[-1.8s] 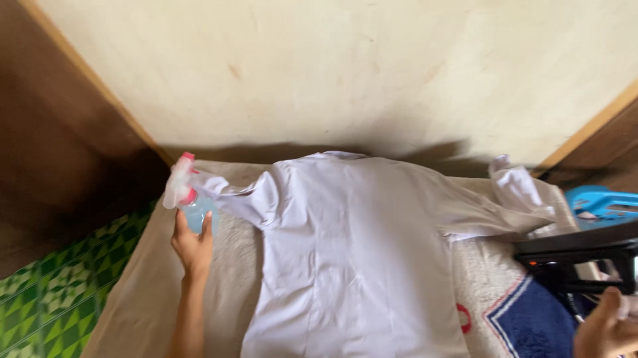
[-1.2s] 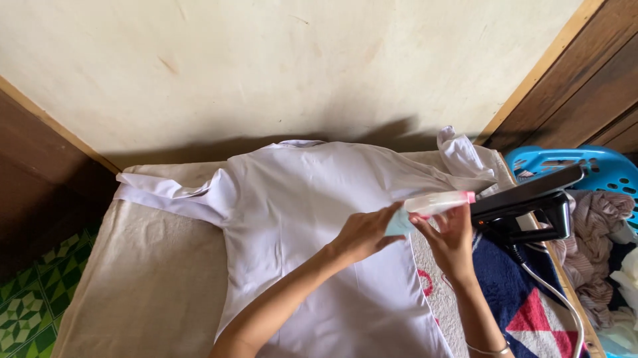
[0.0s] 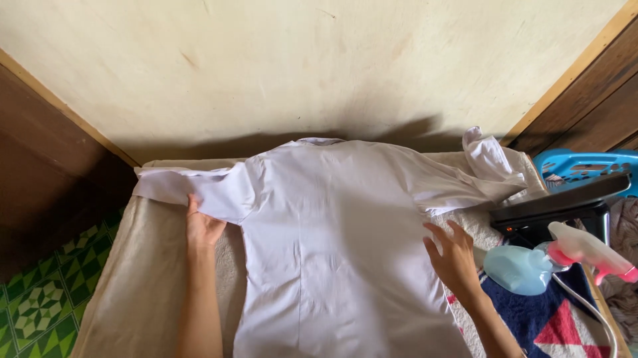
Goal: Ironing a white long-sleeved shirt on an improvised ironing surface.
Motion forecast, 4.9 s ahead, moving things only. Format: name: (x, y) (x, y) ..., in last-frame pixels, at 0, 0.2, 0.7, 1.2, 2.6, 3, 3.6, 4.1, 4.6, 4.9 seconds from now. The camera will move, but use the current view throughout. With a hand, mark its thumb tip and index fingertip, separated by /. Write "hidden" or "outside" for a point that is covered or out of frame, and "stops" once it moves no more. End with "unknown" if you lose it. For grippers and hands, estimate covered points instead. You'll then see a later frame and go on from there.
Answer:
white long-sleeved shirt: (337, 239) (327, 244) (265, 238) (237, 252) (212, 236) (214, 234) (218, 229) stops
left hand: (190, 194)/(209, 188) (160, 192)/(183, 176) (156, 237)/(166, 239) (118, 307)/(114, 300) (300, 175)/(298, 172) (406, 238)/(404, 198) (413, 188)/(419, 192) (415, 184)/(416, 182) (416, 191)/(411, 184) (409, 187)/(402, 186)
right hand: (426, 244)/(427, 227) (410, 235)/(408, 223) (354, 273)/(359, 256) (320, 350)/(304, 338) (466, 183)/(456, 178) (433, 200)/(427, 188) (459, 184)/(469, 174) (449, 203)/(453, 196) (451, 194)/(461, 200) (474, 195)/(482, 174)

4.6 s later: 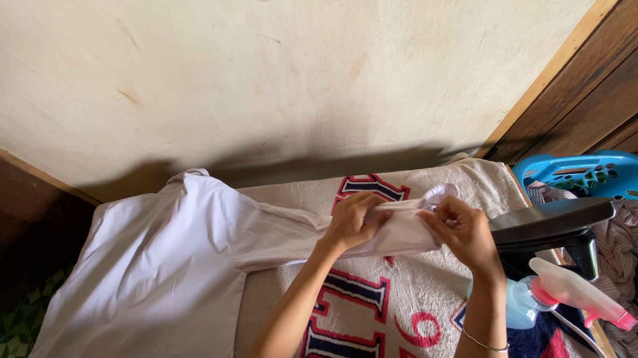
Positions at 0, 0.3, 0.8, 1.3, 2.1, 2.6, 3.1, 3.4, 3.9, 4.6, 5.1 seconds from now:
white long-sleeved shirt: (177, 268) (176, 269) (180, 270) (178, 271) (163, 282) (164, 281) (169, 284) (168, 286) (172, 280) stops
left hand: (388, 214)/(384, 206) (381, 210)/(374, 208) (382, 212)/(380, 203) (381, 214)/(383, 204) (232, 186)/(229, 188) (260, 226)/(260, 201) (252, 275)/(283, 250) (262, 294)/(290, 256) (352, 260)/(346, 233) (357, 265)/(345, 232) (336, 255)/(313, 224)
right hand: (426, 215)/(437, 221) (448, 219)/(455, 195) (463, 198)/(454, 183) (466, 199)/(466, 191) (414, 227)/(413, 226) (409, 243)/(407, 226) (436, 263)/(431, 258) (443, 274)/(429, 261) (388, 218)/(391, 217) (337, 206)/(341, 207) (317, 202)/(322, 201)

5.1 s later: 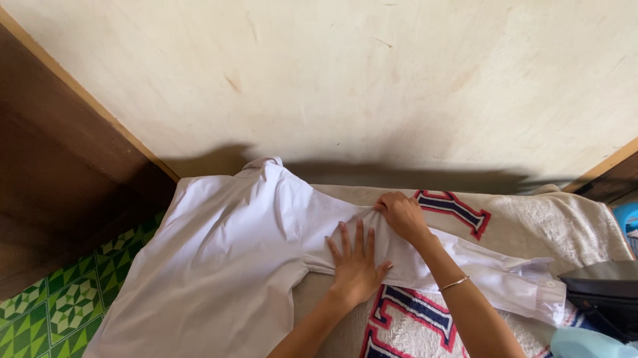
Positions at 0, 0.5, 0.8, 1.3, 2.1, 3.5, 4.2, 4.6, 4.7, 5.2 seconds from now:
white long-sleeved shirt: (231, 259) (230, 255) (235, 255) (233, 253) (232, 240) (243, 237) (233, 253) (228, 259) stops
blue spray bottle with pink and white trigger: (593, 346) (593, 346) (593, 346) (593, 346) (593, 346) (593, 346) outside (548, 341) (507, 333) (463, 320)
left hand: (389, 262)/(369, 227) (357, 239)/(324, 208) (361, 259)/(321, 207) (369, 263)/(353, 214) (439, 234)/(439, 229) (508, 262)/(511, 249) (480, 276)/(483, 253) (293, 178)/(299, 175) (291, 181)/(294, 180) (293, 174)/(291, 173)
right hand: (375, 205)/(380, 204) (332, 192)/(342, 194) (349, 191)/(358, 191) (422, 284)/(423, 253) (440, 297)/(442, 269) (471, 310)/(473, 292) (614, 353)/outside (526, 326)/(565, 290) (491, 315)/(507, 258) (439, 305)/(428, 256)

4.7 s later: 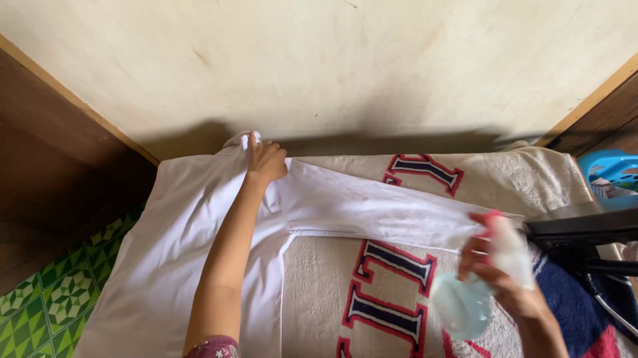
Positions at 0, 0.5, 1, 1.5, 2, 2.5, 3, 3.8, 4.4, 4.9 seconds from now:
white long-sleeved shirt: (216, 241) (215, 238) (220, 226) (220, 226) (220, 226) (220, 226) (220, 226) (220, 226) (240, 239) (221, 233)
blue spray bottle with pink and white trigger: (480, 283) (439, 272) (391, 238) (500, 294) (567, 324) (482, 213) (501, 149) (560, 165) stops
black clothes iron: (588, 239) (588, 239) (588, 239) (588, 239) (588, 239) (588, 239) (588, 239) (603, 232) (432, 224) (393, 231)
left hand: (276, 162)/(279, 160) (278, 155)/(276, 153) (261, 172)/(256, 165) (311, 184)/(307, 176) (331, 204)/(312, 181) (475, 237)/(477, 201) (499, 163)/(499, 134) (522, 156)/(516, 135) (309, 167)/(312, 163) (305, 158)/(305, 158)
right hand: (468, 270)/(482, 218) (418, 263)/(408, 220) (362, 218)/(360, 212) (471, 272)/(460, 244) (543, 307)/(547, 282) (467, 198)/(491, 177) (616, 282)/outside outside/(628, 262) (435, 213)/(441, 214) (388, 236)/(389, 221)

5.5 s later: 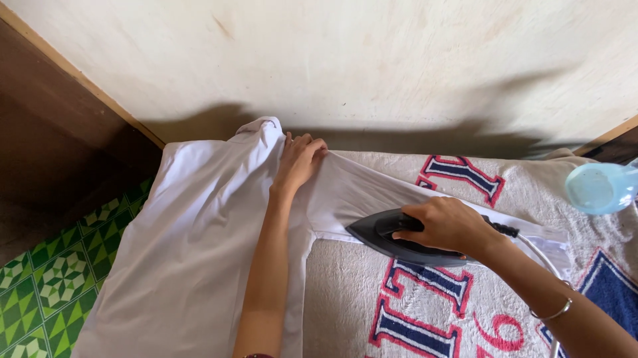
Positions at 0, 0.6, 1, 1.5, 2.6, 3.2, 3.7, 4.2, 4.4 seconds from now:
black clothes iron: (409, 237) (365, 225) (360, 227) (356, 224) (330, 197) (369, 245) (339, 220) (322, 196) (322, 196)
left hand: (320, 155)/(323, 152) (321, 148)/(321, 152) (320, 151)/(319, 153) (282, 153)/(286, 150) (276, 136)/(277, 142) (288, 148)/(288, 150) (284, 142)/(289, 144) (275, 140)/(286, 140) (274, 140)/(286, 140)
right hand: (397, 237)/(410, 222) (348, 224)/(366, 211) (341, 227)/(361, 211) (335, 220)/(357, 206) (307, 174)/(329, 171) (350, 230)/(369, 218) (329, 194)/(338, 203) (307, 162)/(311, 168) (305, 161)/(313, 171)

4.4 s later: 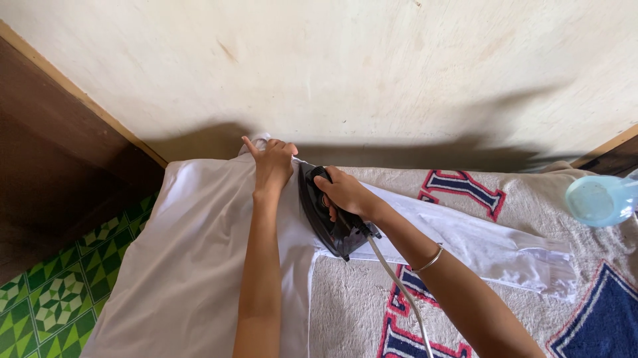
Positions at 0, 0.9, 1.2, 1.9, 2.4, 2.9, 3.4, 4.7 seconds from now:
black clothes iron: (333, 212) (334, 211) (334, 209) (340, 218) (331, 205) (329, 201) (328, 190) (345, 203)
left hand: (281, 155)/(293, 155) (288, 157)/(292, 156) (284, 156)/(293, 154) (287, 154)/(293, 155) (283, 149)/(292, 146) (274, 157)/(286, 148) (276, 160)/(287, 150) (287, 194)/(296, 180)
right hand: (316, 177)/(323, 187) (317, 178)/(322, 186) (316, 175)/(323, 185) (324, 187)/(332, 200) (315, 168)/(320, 182) (315, 160)/(318, 173) (319, 150)/(322, 161) (331, 161)/(335, 174)

